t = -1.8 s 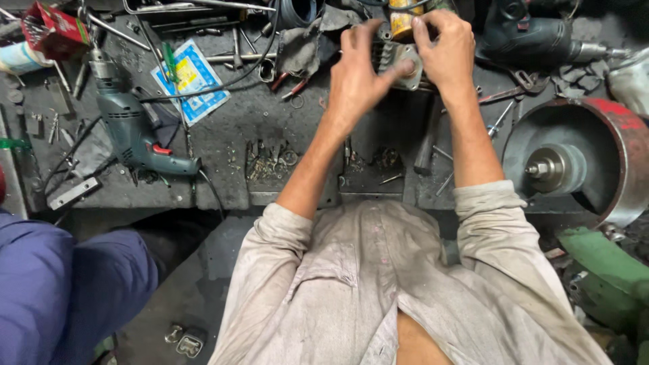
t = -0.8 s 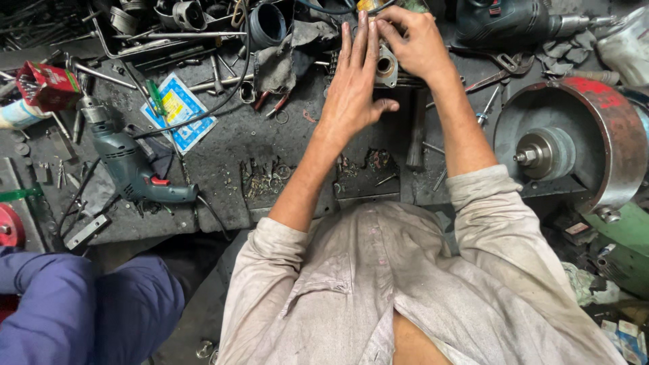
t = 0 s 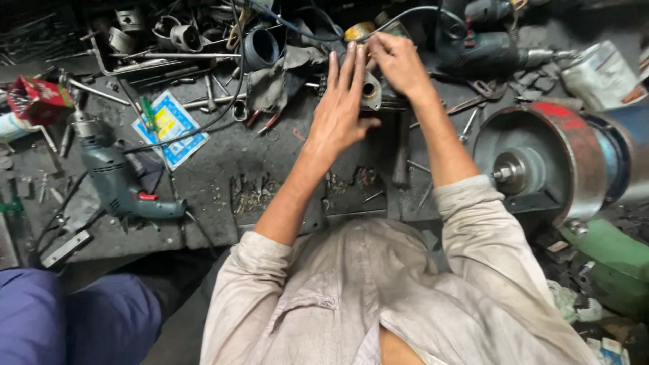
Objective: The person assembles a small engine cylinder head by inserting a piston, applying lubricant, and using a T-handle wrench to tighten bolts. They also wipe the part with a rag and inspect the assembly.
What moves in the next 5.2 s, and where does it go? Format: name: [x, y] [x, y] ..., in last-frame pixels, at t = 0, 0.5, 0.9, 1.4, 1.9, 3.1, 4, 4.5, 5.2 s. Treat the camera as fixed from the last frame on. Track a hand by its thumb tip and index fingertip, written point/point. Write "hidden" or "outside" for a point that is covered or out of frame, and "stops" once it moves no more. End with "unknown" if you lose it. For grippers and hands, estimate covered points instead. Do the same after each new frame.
left hand: [372, 126]/[355, 54] [373, 127]/[356, 51] [375, 129]/[354, 50] [356, 112]/[358, 46] [370, 128]/[356, 49] [375, 127]/[357, 56] [370, 120]/[358, 49] [353, 111]/[357, 44] [372, 127]/[352, 49]
right hand: [369, 38]/[367, 46] [367, 46]/[366, 45] [369, 42]/[366, 47] [367, 44]/[366, 47] [370, 40]/[367, 45] [368, 47]/[368, 48] [361, 56]/[361, 52] [360, 54]/[360, 47] [368, 40]/[367, 33]

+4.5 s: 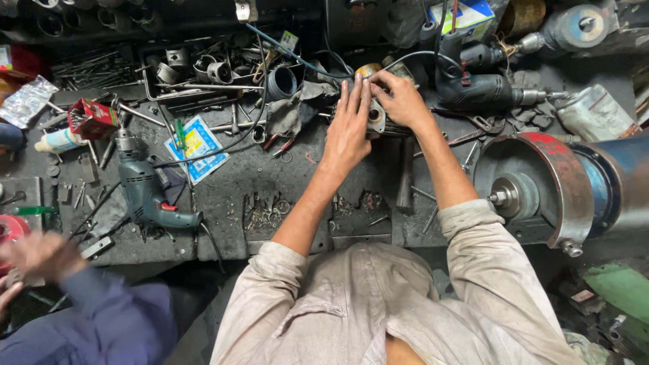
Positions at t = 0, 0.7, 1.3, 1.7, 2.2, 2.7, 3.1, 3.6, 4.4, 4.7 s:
metal engine cylinder head: [373, 116] [372, 116] [374, 115] [379, 118] [354, 135] [348, 177] [339, 176] [341, 181] [342, 176] [343, 173]
silver rod tool with blue collar: [469, 159] [469, 159] [469, 159] [469, 159] [469, 159] [469, 159] [469, 159] [469, 159] [469, 159] [466, 178]
left hand: [363, 136]/[367, 77] [379, 150]/[363, 80] [375, 144]/[365, 81] [386, 150]/[370, 81] [357, 154]/[329, 143] [331, 188]/[326, 190] [330, 187]/[325, 191] [322, 160]/[305, 153] [327, 191]/[321, 176] [326, 190]/[327, 181]
right hand: [371, 87]/[371, 81] [378, 75]/[377, 69] [375, 82]/[372, 79] [380, 85]/[377, 83] [372, 102]/[364, 96] [348, 193]/[346, 183] [339, 184]/[341, 171] [409, 134]/[406, 130] [397, 150]/[400, 137] [445, 196]/[466, 186]

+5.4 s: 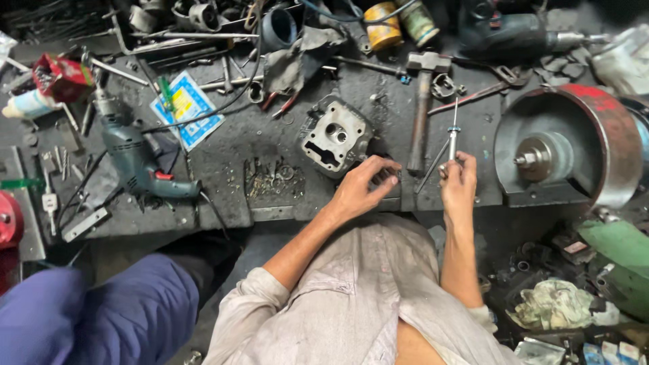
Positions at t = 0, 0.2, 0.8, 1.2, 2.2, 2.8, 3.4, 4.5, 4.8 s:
metal engine cylinder head: [336, 136] [336, 136] [337, 136] [340, 139] [340, 139] [340, 139] [340, 139] [343, 132] [326, 125]
silver rod tool with blue collar: [452, 142] [419, 137] [260, 153] [277, 153] [387, 86] [370, 79] stops
small plastic lubricant bottle: [418, 22] [418, 22] [418, 22] [418, 22] [418, 22] [418, 22] [450, 55] [371, 92] [365, 98]
thin metal engine valve: hidden hidden hidden [398, 126] [457, 132] [352, 173] [287, 153] [307, 128] [323, 108]
green bottle label: hidden hidden hidden hidden hidden [426, 22] [450, 65] [371, 94] [365, 100]
left hand: [397, 180]/[398, 165] [396, 210]/[385, 149] [258, 167]/[262, 151] [279, 165]/[272, 149] [363, 81]/[381, 67] [359, 178]/[361, 181] [285, 147]/[303, 151] [317, 117]/[315, 118] [362, 121]/[336, 92]
right hand: [451, 160]/[454, 152] [410, 170]/[420, 146] [346, 148]/[348, 132] [398, 125]/[398, 121] [458, 140]/[467, 143] [424, 55]/[440, 34] [444, 68]/[467, 42] [419, 43]/[392, 47] [408, 48]/[385, 50]

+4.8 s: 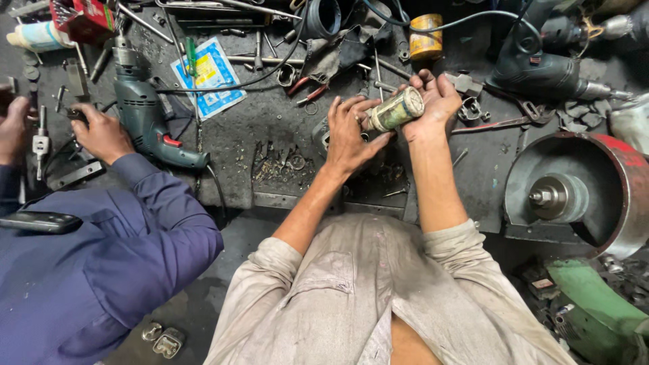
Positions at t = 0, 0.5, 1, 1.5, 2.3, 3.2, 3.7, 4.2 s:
small plastic lubricant bottle: [393, 112] [439, 102] [406, 92] [384, 135] [372, 184] [409, 176] [428, 167] [414, 149]
thin metal engine valve: [355, 115] [309, 115] [315, 121] [316, 120] [314, 128] hidden hidden hidden
green bottle label: [393, 114] [450, 98] [413, 89] [397, 126] [373, 184] [421, 179] [442, 175] [459, 219]
left hand: [390, 134]/[374, 101] [336, 108]/[332, 112] [330, 112]/[326, 123] [330, 113]/[326, 123] [332, 117]/[329, 127] [392, 190]/[393, 171] [420, 203]/[418, 170] [408, 180]/[406, 152]
right hand: [447, 72]/[424, 69] [483, 78]/[458, 66] [457, 58]/[425, 59] [454, 64]/[433, 65] [375, 198]/[375, 173] [437, 180]/[442, 177] [444, 172]/[455, 175] [464, 225]/[462, 214]

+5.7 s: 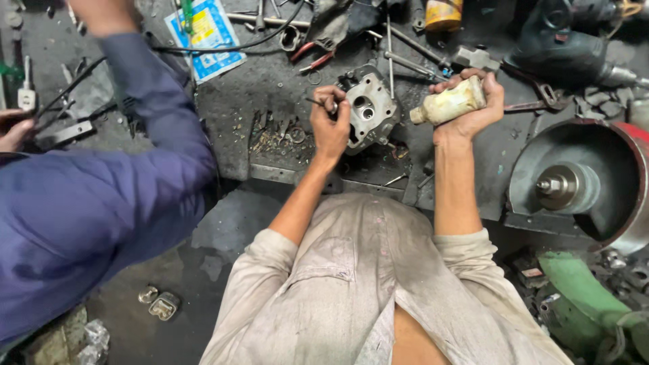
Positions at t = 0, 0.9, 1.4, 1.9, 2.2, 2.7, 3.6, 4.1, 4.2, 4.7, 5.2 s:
metal engine cylinder head: [366, 108] [361, 105] [362, 103] [360, 103] [359, 100] [365, 105] [380, 107] [380, 109] [380, 108] [363, 106] [363, 106]
small plastic lubricant bottle: [450, 103] [404, 65] [434, 53] [406, 67] [407, 64] [484, 71] [489, 94] [492, 108] stops
dirty grey rag: [343, 20] [343, 20] [343, 20] [343, 20] [343, 20] [343, 20] [343, 20] [356, 24] [354, 22] [383, 52] [436, 46]
thin metal engine valve: [319, 103] [337, 110] [339, 111] [339, 111] [340, 109] [346, 115] [354, 114] [358, 114] [357, 114] hidden hidden
left hand: [344, 101]/[336, 105] [348, 103]/[339, 109] [349, 105]/[341, 111] [350, 104]/[342, 110] [351, 104]/[342, 110] [354, 108]/[344, 116] [362, 109]/[354, 117] [366, 109]/[359, 114] [365, 109]/[359, 113] [395, 81]/[403, 56] [440, 61]/[447, 23]
right hand: [498, 76]/[470, 73] [445, 28]/[415, 37] [473, 24]/[452, 23] [446, 31]/[418, 37] [453, 32]/[424, 38] [512, 57]/[490, 55] [554, 82]/[498, 50] [365, 45]/[376, 10] [368, 38]/[370, 9] [402, 97]/[414, 28] [441, 109]/[451, 71]

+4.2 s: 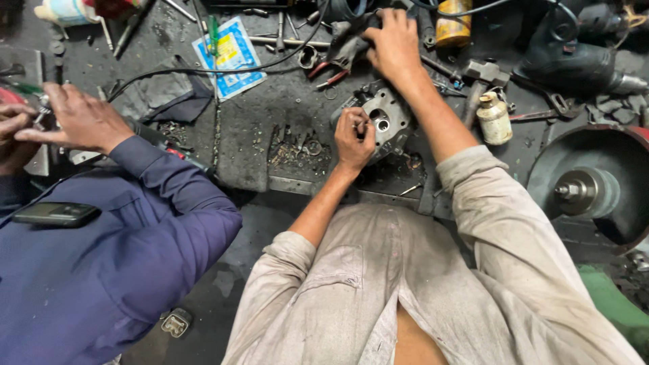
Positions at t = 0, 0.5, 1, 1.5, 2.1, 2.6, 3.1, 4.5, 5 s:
metal engine cylinder head: [381, 122] [365, 120] [365, 120] [365, 120] [364, 120] [369, 120] [371, 122] [380, 108] [380, 108]
dirty grey rag: [355, 43] [381, 72] [429, 63] [305, 16] [300, 52] stops
thin metal engine valve: [360, 128] hidden hidden hidden [320, 110] [351, 117] [359, 119] [419, 149] [405, 140]
left hand: [368, 123]/[362, 127] [394, 96]/[402, 73] [436, 76]/[441, 42] [318, 26]/[282, 15] [317, 112]/[330, 131] [348, 117]/[354, 119] [349, 122]/[356, 110] [414, 158]/[407, 157] [393, 146]/[383, 150]
right hand: [369, 56]/[369, 30] [400, 111]/[409, 48] [440, 121]/[448, 85] [431, 122]/[430, 104] [378, 128]/[379, 104] [379, 126]/[383, 101] [384, 125]/[393, 98] [414, 164]/[418, 128] [396, 179]/[390, 160]

